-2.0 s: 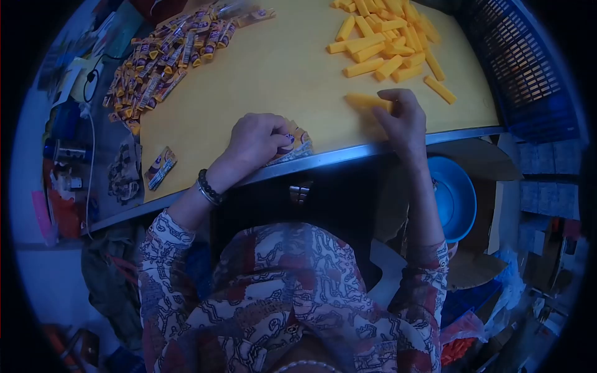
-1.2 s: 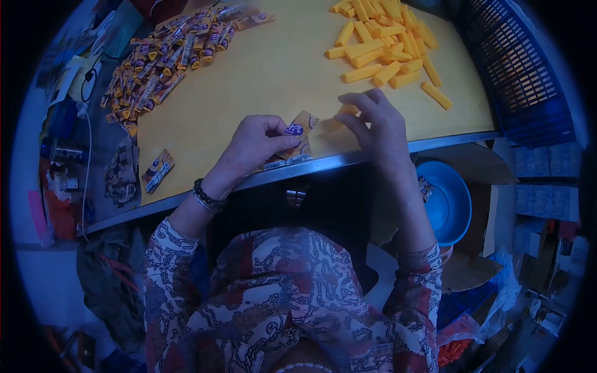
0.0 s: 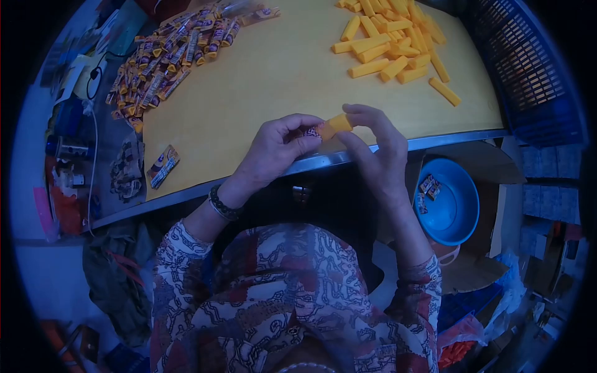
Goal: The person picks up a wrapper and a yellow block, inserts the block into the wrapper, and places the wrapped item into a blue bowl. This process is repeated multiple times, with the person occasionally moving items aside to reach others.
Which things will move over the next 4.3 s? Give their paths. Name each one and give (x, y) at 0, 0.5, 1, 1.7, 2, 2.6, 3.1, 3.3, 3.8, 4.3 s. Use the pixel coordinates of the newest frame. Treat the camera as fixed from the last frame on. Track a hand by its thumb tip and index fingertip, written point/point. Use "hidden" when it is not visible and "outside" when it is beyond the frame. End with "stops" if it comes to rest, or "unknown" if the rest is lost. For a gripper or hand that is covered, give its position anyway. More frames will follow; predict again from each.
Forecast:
yellow block: (334, 126) (329, 130) (300, 119) hidden hidden hidden hidden hidden hidden hidden
yellow block: (369, 68) (369, 68) (369, 68) (369, 68) (369, 68) (358, 79) (346, 102) (343, 105) (347, 109) (341, 121)
orange and purple printed wrapper: (312, 132) (316, 134) (289, 122) (190, 80) stops
orange and purple printed wrapper: hidden hidden hidden hidden (285, 137) (293, 137) (296, 139) (298, 127) (297, 121) (298, 121)
left hand: (318, 140)/(323, 124) (323, 140)/(328, 125) (293, 125)/(299, 117) (194, 74)/(189, 64) (240, 115)/(237, 108) (294, 145)/(288, 138) (296, 130)/(295, 130) stops
right hand: (344, 132)/(353, 116) (336, 140)/(340, 129) (331, 131)/(334, 118) (325, 144)/(324, 138) (346, 120)/(346, 113) (370, 83)/(360, 71) (346, 105)/(344, 81) (343, 109)/(338, 82) (333, 121)/(346, 108) (335, 130)/(349, 116)

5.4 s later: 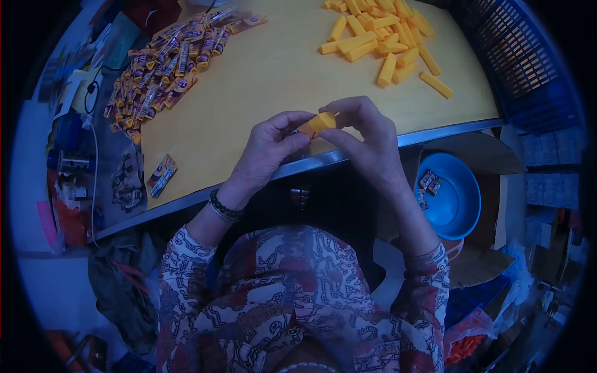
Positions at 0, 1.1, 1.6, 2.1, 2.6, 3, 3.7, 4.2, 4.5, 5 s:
yellow block: (318, 124) (313, 127) (299, 110) hidden hidden hidden hidden hidden hidden hidden
yellow block: (386, 70) (386, 70) (386, 70) (386, 70) (379, 69) (358, 88) (336, 97) (343, 100) (341, 111) (340, 117)
yellow block: (404, 73) (404, 73) (404, 73) (404, 73) (415, 79) (399, 86) stops
orange and purple printed wrapper: (300, 131) (302, 133) (295, 116) (242, 39) stops
orange and purple printed wrapper: hidden hidden hidden (283, 140) (284, 142) (290, 141) (286, 131) (284, 122) (291, 123) (297, 130)
left hand: (307, 135)/(312, 117) (305, 136)/(312, 123) (295, 113)/(300, 106) (271, 82)/(267, 66) (286, 153)/(278, 134) (287, 136)/(285, 134) (286, 132)/(287, 132) (291, 132)/(286, 133) (295, 132)/(289, 132) (304, 142)/(305, 124)
right hand: (324, 133)/(331, 112) (319, 137)/(323, 121) (310, 125)/(314, 104) (348, 111)/(351, 94) (381, 85)/(389, 70) (371, 101)/(369, 82) (330, 106)/(331, 86) (355, 102)/(356, 86) (364, 120)/(366, 103) (366, 121)/(363, 103)

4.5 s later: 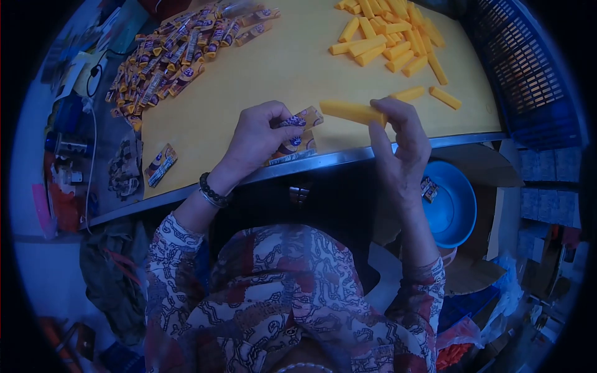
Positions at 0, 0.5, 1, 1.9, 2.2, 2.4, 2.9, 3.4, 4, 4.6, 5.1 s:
yellow block: (353, 113) (350, 119) (353, 132) (346, 135) (337, 134) (334, 132) (327, 127) (258, 51) hidden hidden hidden
yellow block: (368, 46) (368, 46) (368, 46) (368, 46) (368, 46) (368, 46) (368, 46) (368, 46) (368, 46) (356, 75) (347, 99)
orange and purple printed wrapper: (298, 121) (305, 128) (307, 137) (315, 140) (318, 139) (317, 138) (316, 133) (248, 55) (254, 33) stops
orange and purple printed wrapper: hidden hidden hidden hidden hidden hidden hidden (277, 136) (285, 133) (298, 142) (299, 127)
left hand: (302, 130)/(296, 130) (311, 141)/(313, 123) (313, 147)/(317, 131) (326, 151)/(326, 134) (327, 150)/(330, 128) (325, 149)/(329, 127) (323, 143)/(323, 124) (254, 62)/(252, 49) (285, 139)/(280, 121) (294, 134)/(289, 133) (299, 126)/(297, 127)
right hand: (374, 125)/(378, 108) (376, 125)/(374, 107) (379, 134)/(376, 117) (360, 138)/(365, 124) (337, 143)/(348, 124) (337, 142)/(344, 127) (332, 135)/(337, 126) (329, 135)/(330, 122) (377, 83)/(375, 68) (359, 79)/(360, 75) (349, 107)/(349, 83)

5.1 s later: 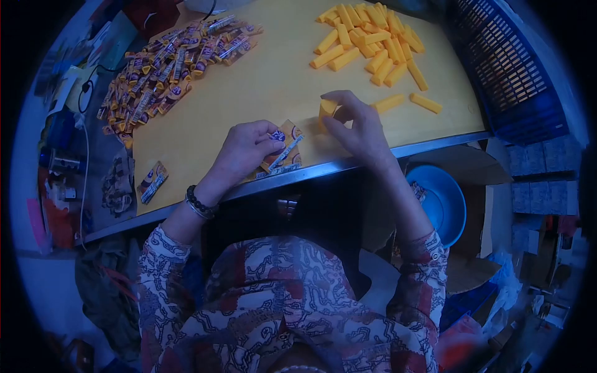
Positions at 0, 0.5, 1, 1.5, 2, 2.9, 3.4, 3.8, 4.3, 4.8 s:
yellow block: (326, 113) (323, 116) (331, 120) (326, 141) (318, 140) (310, 142) (295, 131) (230, 40) hidden hidden
yellow block: (387, 104) (387, 104) (387, 104) (387, 104) (387, 104) (387, 104) (387, 104) (387, 104) (383, 105) (361, 115)
orange and purple printed wrapper: (282, 142) (286, 139) (280, 133) (286, 139) (294, 147) (298, 147) (283, 137) (218, 44) hidden hidden
orange and purple printed wrapper: hidden hidden hidden hidden hidden hidden hidden (260, 152) (270, 147) (280, 152)
left hand: (282, 140)/(281, 142) (289, 147)/(284, 151) (282, 142)/(276, 140) (289, 146)/(285, 142) (300, 150)/(306, 136) (302, 147)/(308, 134) (291, 135)/(298, 129) (228, 43)/(225, 36) (275, 155)/(270, 139) (280, 157)/(274, 154)
right hand: (329, 120)/(329, 97) (324, 120)/(324, 100) (341, 125)/(343, 109) (348, 149)/(348, 131) (328, 146)/(334, 130) (319, 150)/(321, 138) (309, 138)/(308, 126) (303, 141)/(302, 130) (388, 114)/(387, 100) (362, 120)/(359, 109)

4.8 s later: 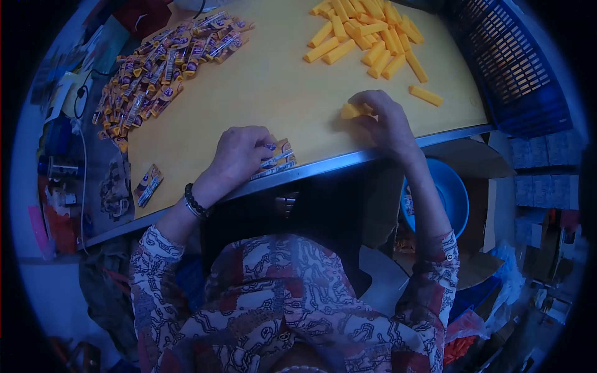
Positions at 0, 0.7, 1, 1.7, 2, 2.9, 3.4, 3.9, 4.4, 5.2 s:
yellow block: (356, 110) (340, 119) (330, 118) (319, 142) (312, 140) (301, 137) (255, 89) hidden hidden hidden
yellow block: (425, 95) (425, 95) (425, 95) (425, 95) (425, 95) (425, 95) (425, 95) (425, 95) (399, 97) (333, 111)
orange and purple printed wrapper: (273, 151) (275, 140) (273, 133) (288, 148) (293, 147) (287, 144) (238, 92) hidden hidden hidden
orange and purple printed wrapper: hidden hidden hidden hidden hidden hidden (262, 153) (262, 153) (271, 153) (264, 131)
orange and purple printed wrapper: hidden hidden hidden hidden hidden hidden hidden hidden (277, 156) (271, 134)
stack of flat printed wrappers: (278, 162) (278, 162) (278, 162) (278, 162) (278, 162) (278, 162) (278, 162) (278, 162) (276, 162) (270, 142)
left hand: (274, 156)/(268, 152) (276, 147)/(268, 148) (279, 141)/(273, 139) (304, 157)/(306, 142) (306, 151)/(307, 132) (296, 142)/(300, 131) (253, 89)/(250, 84) (262, 142)/(257, 114) (270, 165)/(258, 144) (258, 126)/(261, 120)
right hand: (359, 115)/(355, 104) (334, 125)/(334, 108) (351, 129)/(353, 112) (333, 143)/(332, 128) (321, 147)/(328, 129) (309, 147)/(310, 137) (301, 132)/(300, 114) (402, 104)/(404, 92) (409, 105)/(411, 94) (331, 116)/(334, 96)

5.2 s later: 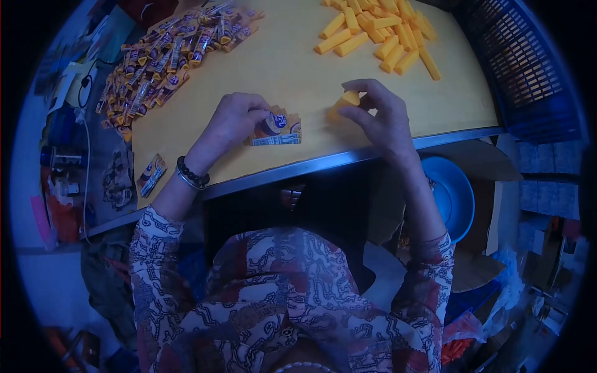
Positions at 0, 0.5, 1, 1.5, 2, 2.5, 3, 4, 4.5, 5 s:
yellow block: (344, 104) (340, 108) (343, 109) (316, 117) (289, 119) (303, 90) (305, 111) (297, 117) (271, 105) hidden
orange and purple printed wrapper: (272, 122) (272, 122) (267, 121) (269, 116) (254, 100) (251, 102) (270, 112) (288, 122) (267, 114) hidden
orange and purple printed wrapper: (280, 126) (275, 133) (271, 135) (268, 130) (253, 118) (247, 119) (249, 111) stops
stack of flat printed wrappers: (278, 133) (275, 146) stops
left hand: (267, 117)/(269, 111) (261, 122)/(259, 117) (261, 127)/(255, 125) (262, 122)/(259, 125) (251, 106)/(248, 112) (251, 107)/(247, 107) (271, 120)/(270, 111) (292, 126)/(297, 115) (265, 108)/(271, 103) (221, 83)/(210, 68)
right hand: (343, 110)/(346, 89) (338, 112)/(340, 92) (345, 116)/(351, 98) (324, 120)/(333, 106) (290, 128)/(297, 108) (313, 104)/(322, 85) (316, 122)/(325, 101) (303, 125)/(305, 113) (285, 112)/(284, 99) (301, 121)/(300, 111)

